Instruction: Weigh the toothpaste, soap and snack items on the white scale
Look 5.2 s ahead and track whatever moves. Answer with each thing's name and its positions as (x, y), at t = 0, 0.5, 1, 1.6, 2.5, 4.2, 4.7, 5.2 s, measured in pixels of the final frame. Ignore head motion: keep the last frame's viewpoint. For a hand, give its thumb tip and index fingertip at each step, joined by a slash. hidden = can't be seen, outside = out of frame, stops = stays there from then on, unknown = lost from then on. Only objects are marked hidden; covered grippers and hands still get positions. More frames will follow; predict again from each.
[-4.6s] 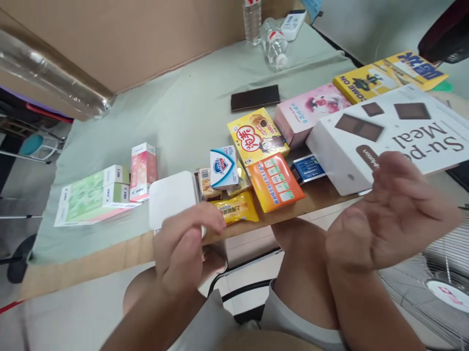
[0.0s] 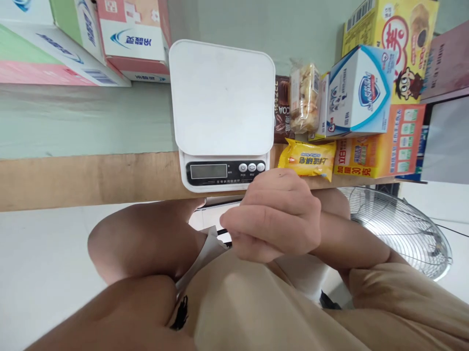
green toothpaste box: hidden hidden hidden hidden hidden (300, 39) (311, 34) (311, 34)
right hand: (241, 216)/(227, 230) (244, 203)/(224, 218) (260, 169)/(246, 190) (250, 128)/(240, 137) (76, 68)/outside unknown

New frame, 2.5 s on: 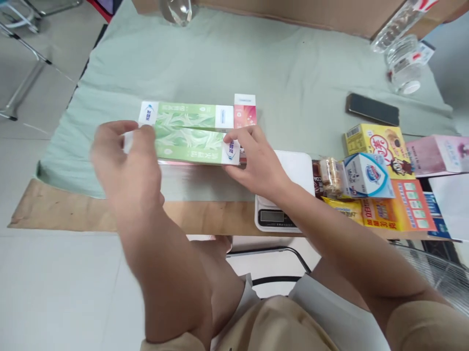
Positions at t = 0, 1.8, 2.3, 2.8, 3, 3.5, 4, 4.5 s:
green toothpaste box: (185, 146) (328, 139) (332, 145) stops
green toothpaste box: (187, 115) (187, 115) (187, 115) (187, 115) (187, 115) (203, 116) (298, 171) (303, 177)
left hand: (144, 136)/(136, 122) (297, 137)/(294, 125) (342, 123)/(350, 111) (207, 130)/(218, 131) (163, 123)/(144, 106) (135, 116)/(152, 113) (254, 164)/(237, 170) (263, 169)/(257, 163)

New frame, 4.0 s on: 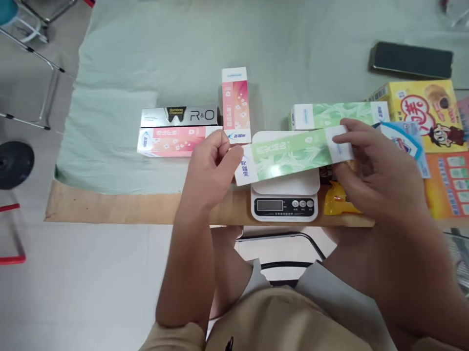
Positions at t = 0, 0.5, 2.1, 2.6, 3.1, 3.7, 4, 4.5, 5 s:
green toothpaste box: (293, 155) (297, 162) (352, 99) (358, 95) (353, 102) stops
pink toothpaste box: (178, 141) (178, 141) (178, 141) (178, 141) (178, 141) (178, 141) (186, 144) (176, 156) (295, 148)
left hand: (239, 151)/(218, 160) (249, 156)/(240, 150) (327, 112)/(332, 82) unknown
right hand: (336, 164)/(323, 143) (364, 170)/(361, 139) unknown

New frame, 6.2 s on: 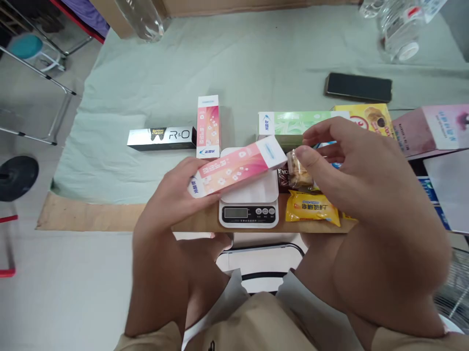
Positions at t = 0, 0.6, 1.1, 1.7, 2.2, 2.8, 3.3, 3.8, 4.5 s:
pink toothpaste box: (237, 167) (301, 76) (296, 107) (292, 111) stops
pink toothpaste box: (208, 126) (208, 126) (208, 126) (208, 126) (210, 129) (195, 114) (231, 165) (251, 175) (248, 173)
left hand: (224, 193)/(216, 169) (271, 99)/(269, 77) (273, 117)/(278, 112) (189, 110)/(191, 107) (205, 155)/(206, 156) (185, 150)/(194, 143) (199, 182)/(203, 173) (231, 164)/(217, 146) (222, 173)/(215, 149)
right hand: (299, 151)/(301, 146) (362, 124)/(358, 112) (355, 131)/(333, 138) (320, 129)/(309, 114) (214, 181)/(210, 158) (201, 181)/(198, 153) (241, 181)/(230, 162) (266, 187)/(251, 175) (254, 197)/(249, 170)

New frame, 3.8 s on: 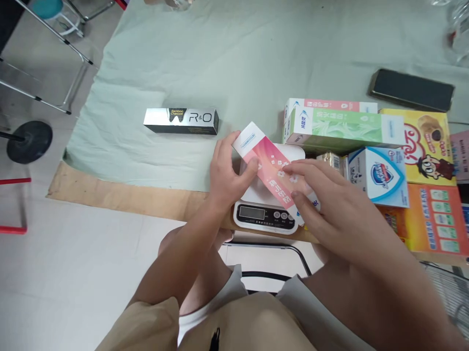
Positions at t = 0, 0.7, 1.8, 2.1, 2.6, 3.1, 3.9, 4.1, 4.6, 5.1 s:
pink toothpaste box: (276, 173) (272, 171) (381, 34) (344, 55) (340, 90) (345, 98) stops
silver and black R&O toothpaste box: (181, 120) (181, 120) (181, 120) (181, 120) (181, 120) (181, 120) (181, 120) (195, 126) (208, 138) (255, 150)
left hand: (259, 157)/(242, 135) (248, 167)/(241, 138) (301, 11)/(278, 46) (297, 38)/(284, 58) (290, 88)/(292, 87) unknown
right hand: (297, 189)/(279, 173) (279, 198)/(276, 167) (408, 133)/(432, 85) (381, 134)/(406, 98) (373, 137)/(378, 117) (379, 135)/(384, 109) (207, 170)/(209, 144) (198, 175)/(208, 149) (194, 172)/(203, 142) (254, 181)/(268, 138)

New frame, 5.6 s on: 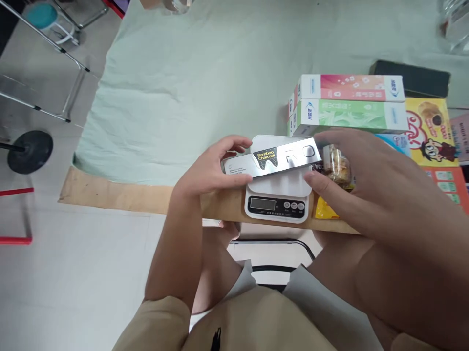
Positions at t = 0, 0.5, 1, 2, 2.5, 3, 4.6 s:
green toothpaste box: (352, 115) (352, 115) (352, 115) hidden hidden hidden (372, 94)
silver and black R&O toothpaste box: (273, 160) (243, 171) (122, 176) (80, 177) (70, 177) (101, 170) (228, 160)
left hand: (253, 180)/(252, 147) (214, 189)/(231, 162) (79, 160)/(79, 160) (20, 187)/(31, 184) (12, 237)/(33, 225) unknown
right hand: (308, 173)/(306, 143) (268, 181)/(261, 156) (162, 175)/(160, 166) (118, 159)/(107, 157) (103, 161)/(66, 160) (123, 154)/(113, 151) (409, 136)/(427, 93)

